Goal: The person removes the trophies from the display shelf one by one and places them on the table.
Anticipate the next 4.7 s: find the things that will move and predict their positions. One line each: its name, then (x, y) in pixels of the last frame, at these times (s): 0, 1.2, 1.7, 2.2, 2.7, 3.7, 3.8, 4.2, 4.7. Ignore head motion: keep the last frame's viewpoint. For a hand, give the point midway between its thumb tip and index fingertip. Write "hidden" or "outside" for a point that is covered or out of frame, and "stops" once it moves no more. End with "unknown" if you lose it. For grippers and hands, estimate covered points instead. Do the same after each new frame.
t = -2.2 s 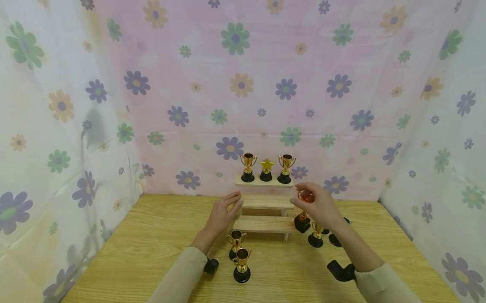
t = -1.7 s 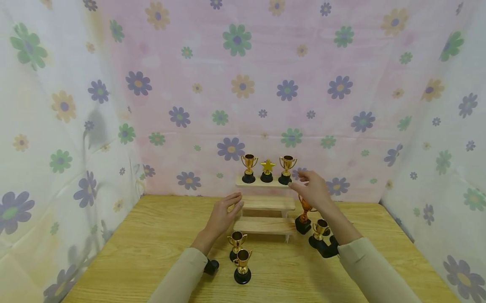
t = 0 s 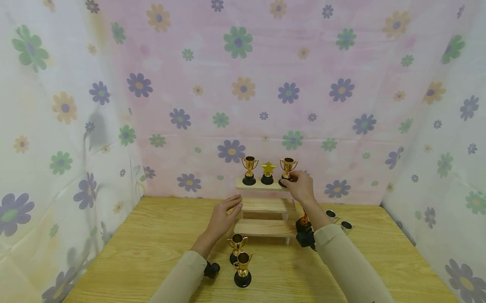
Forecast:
small gold cup trophy: (287, 172) (291, 178) (291, 182) (291, 189) (290, 197) (284, 212) (283, 213) (280, 217) (276, 221)
right hand: (280, 176) (283, 184) (283, 189) (282, 196) (281, 205) (276, 219) (275, 220) (272, 224) (267, 229)

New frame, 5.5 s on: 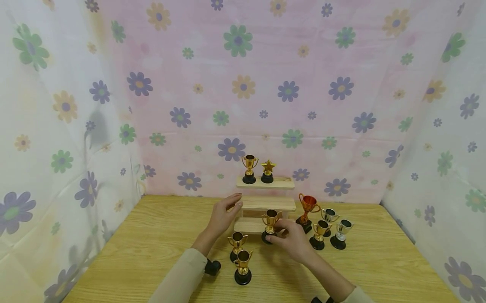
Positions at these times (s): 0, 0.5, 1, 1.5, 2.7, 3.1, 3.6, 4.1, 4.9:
small gold cup trophy: (270, 226) (266, 230) (264, 234) (262, 238) (257, 247) stops
right hand: (262, 234) (259, 238) (257, 242) (254, 246) (249, 256) (249, 256) (249, 256) (257, 252) (271, 235)

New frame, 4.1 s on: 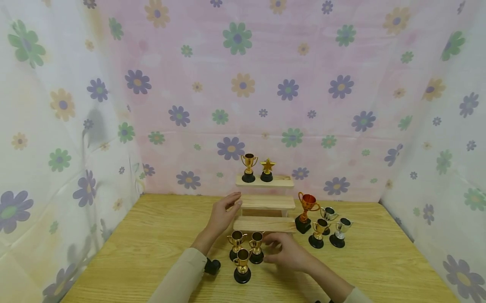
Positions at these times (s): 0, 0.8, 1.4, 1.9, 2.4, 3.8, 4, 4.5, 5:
right hand: (256, 251) (270, 234) (273, 208) (269, 189) (267, 180) (263, 173) stops

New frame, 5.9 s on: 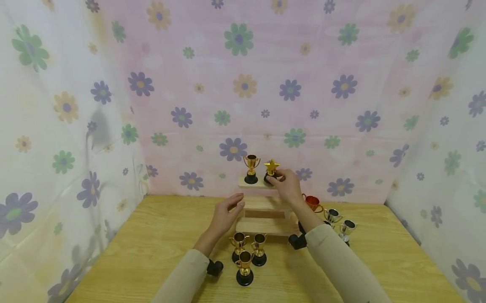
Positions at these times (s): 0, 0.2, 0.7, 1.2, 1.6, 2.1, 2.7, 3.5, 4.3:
gold star trophy: (271, 171) (271, 172) (274, 175) (279, 180) (282, 184) (285, 192) (287, 202) (288, 215) (284, 230)
right hand: (265, 174) (265, 176) (268, 180) (273, 183) (275, 188) (278, 196) (281, 206) (282, 220) (278, 236)

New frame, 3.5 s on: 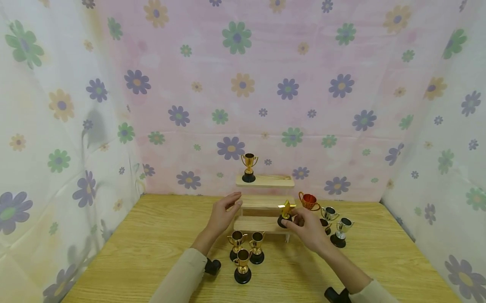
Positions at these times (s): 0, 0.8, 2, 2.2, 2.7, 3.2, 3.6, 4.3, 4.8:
gold star trophy: (286, 214) (282, 229) (275, 245) (274, 247) stops
right hand: (279, 218) (276, 234) (269, 251) (269, 254) (268, 255) (271, 255) (279, 246) (286, 229) (282, 212)

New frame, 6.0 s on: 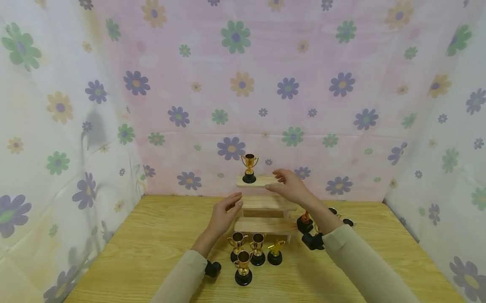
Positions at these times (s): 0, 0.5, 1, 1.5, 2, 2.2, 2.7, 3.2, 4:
small gold cup trophy: (249, 168) (249, 168) (249, 168) (249, 169) (252, 168) (257, 166) (268, 167) (272, 171) (289, 187)
right hand: (264, 179) (256, 176) (248, 174) (244, 174) (245, 175) (250, 174) (260, 176) (265, 181) (282, 196)

